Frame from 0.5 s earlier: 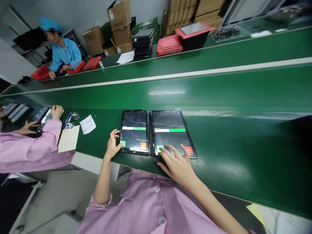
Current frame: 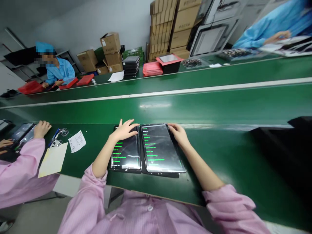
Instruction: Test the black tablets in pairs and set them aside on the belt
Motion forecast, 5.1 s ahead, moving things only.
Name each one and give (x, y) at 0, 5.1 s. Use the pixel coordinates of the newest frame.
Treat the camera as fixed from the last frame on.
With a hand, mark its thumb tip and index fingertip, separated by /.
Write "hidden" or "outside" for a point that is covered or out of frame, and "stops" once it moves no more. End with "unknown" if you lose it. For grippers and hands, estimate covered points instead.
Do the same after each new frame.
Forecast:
stack of black tablets: (161, 150) (151, 129)
left hand: (136, 132)/(138, 126) (131, 111)/(139, 107)
right hand: (170, 126)/(168, 125) (165, 110)/(158, 109)

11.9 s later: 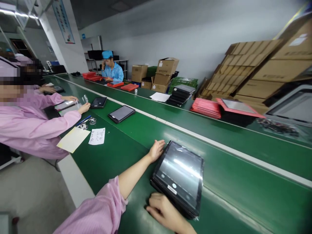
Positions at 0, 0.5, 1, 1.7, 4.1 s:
stack of black tablets: (179, 177) (196, 150) (202, 153) stops
black tablet with white label: (121, 114) (121, 114) (124, 116) (193, 153) (182, 187)
black tablet with dark screen: (98, 103) (98, 103) (98, 103) hidden (115, 105)
left hand: (156, 138)/(164, 140) (150, 137)/(154, 134) (115, 120)/(121, 118) (154, 146)/(157, 139) (116, 111)/(117, 110)
right hand: (146, 203)/(156, 212) (172, 155)/(175, 164) (150, 173)/(153, 181) (162, 160)/(162, 165) (223, 193)/(219, 193)

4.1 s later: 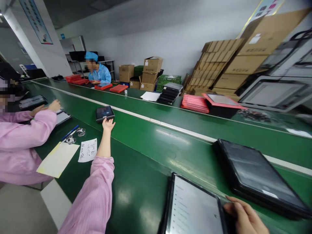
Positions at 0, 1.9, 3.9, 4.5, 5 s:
black tablet with white label: (195, 209) hidden hidden hidden outside
black tablet with dark screen: (105, 114) outside hidden hidden hidden
left hand: (107, 118)/(108, 116) outside unknown
right hand: (233, 200)/(227, 198) outside outside outside outside

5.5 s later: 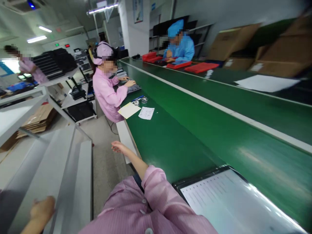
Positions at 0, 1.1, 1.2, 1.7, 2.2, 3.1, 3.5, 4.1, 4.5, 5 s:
black tablet with white label: (234, 207) (248, 219) (246, 217) (237, 213) (238, 214) (234, 216) (238, 219) (238, 216) (238, 217) (253, 229)
left hand: (60, 216)/(66, 212) (243, 169)/(247, 175) (244, 169)/(248, 176) (240, 166)/(242, 175) (241, 167)/(242, 175) (241, 168)/(243, 176) (239, 168)/(242, 175) (240, 169)/(243, 176) (240, 170)/(244, 176) (237, 166)/(241, 173)
right hand: (110, 144)/(111, 145) outside outside (223, 214)/(212, 201) outside/(240, 208) outside/(305, 228) outside/(296, 226) outside/(282, 221) outside outside

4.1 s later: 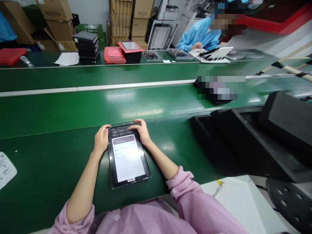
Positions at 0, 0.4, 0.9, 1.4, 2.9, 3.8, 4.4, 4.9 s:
left hand: (107, 128)/(111, 127) (106, 129)/(111, 126) (104, 129)/(110, 126) (103, 126)/(106, 123) (103, 127)/(108, 128) (107, 129)/(108, 129) (107, 131)/(110, 126) (106, 131)/(110, 126)
right hand: (139, 128)/(129, 130) (140, 123)/(135, 126) (145, 120)/(133, 121) (144, 127)/(136, 119) (147, 130)/(137, 129) (136, 148)/(131, 151) (144, 132)/(138, 136) (146, 127)/(139, 130)

